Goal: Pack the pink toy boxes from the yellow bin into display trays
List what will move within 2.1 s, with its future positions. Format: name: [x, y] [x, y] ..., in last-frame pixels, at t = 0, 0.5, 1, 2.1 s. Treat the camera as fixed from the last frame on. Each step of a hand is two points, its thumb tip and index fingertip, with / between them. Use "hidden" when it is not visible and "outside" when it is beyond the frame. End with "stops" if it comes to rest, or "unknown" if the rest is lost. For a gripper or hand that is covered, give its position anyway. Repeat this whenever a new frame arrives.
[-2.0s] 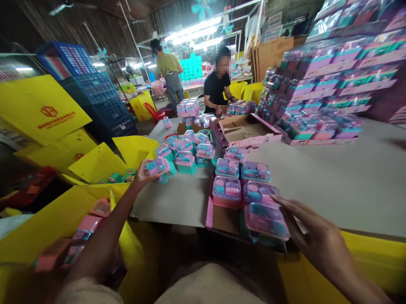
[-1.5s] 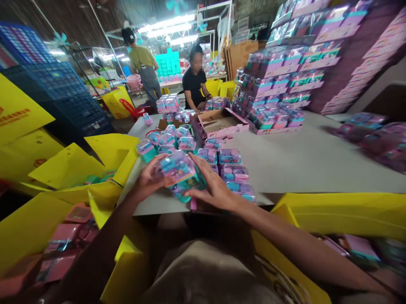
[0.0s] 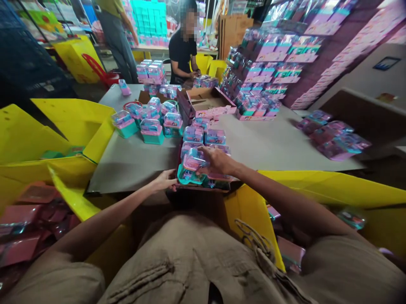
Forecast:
left hand: [183, 182]/[182, 176] [181, 165]/[184, 158] [178, 179]/[182, 169] [180, 170]/[179, 163]
right hand: [194, 172]/[194, 150] [194, 163]/[199, 147] [194, 171]/[191, 152] [192, 176]/[187, 156]

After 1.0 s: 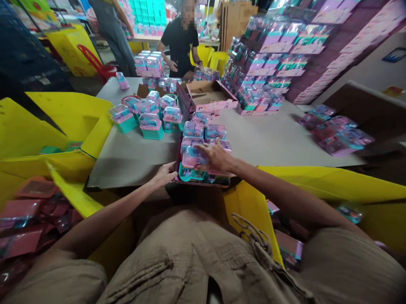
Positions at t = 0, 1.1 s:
left hand: [178, 174]/[182, 165] [180, 165]/[179, 158]

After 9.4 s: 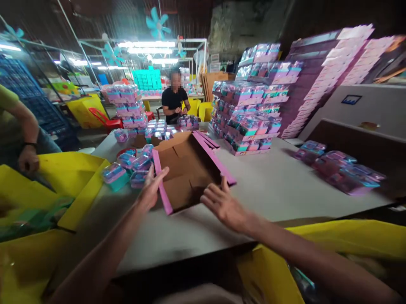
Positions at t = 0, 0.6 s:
pink cardboard display tray: [189, 171] [180, 231]
left hand: [164, 173]/[160, 165] [153, 226]/[148, 210]
right hand: [206, 201]/[204, 202] [199, 215]/[199, 213]

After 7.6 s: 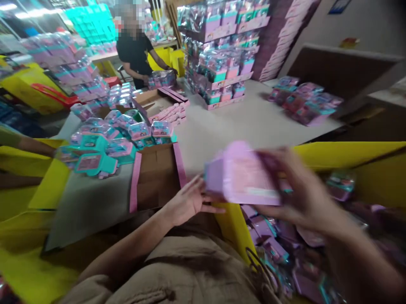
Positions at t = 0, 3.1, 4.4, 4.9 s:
purple toy box with clear lid: [244, 176] [168, 148] stops
purple toy box with clear lid: hidden hidden [144, 151] [153, 154]

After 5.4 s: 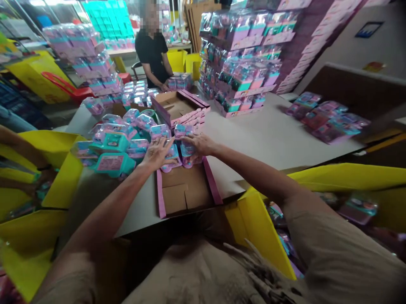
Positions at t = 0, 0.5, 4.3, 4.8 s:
pink toy box with clear lid: hidden hidden [164, 229] [193, 211]
right hand: [188, 161]/[180, 138] [188, 160]/[178, 137] [173, 242]/[176, 211] [201, 217]/[202, 198]

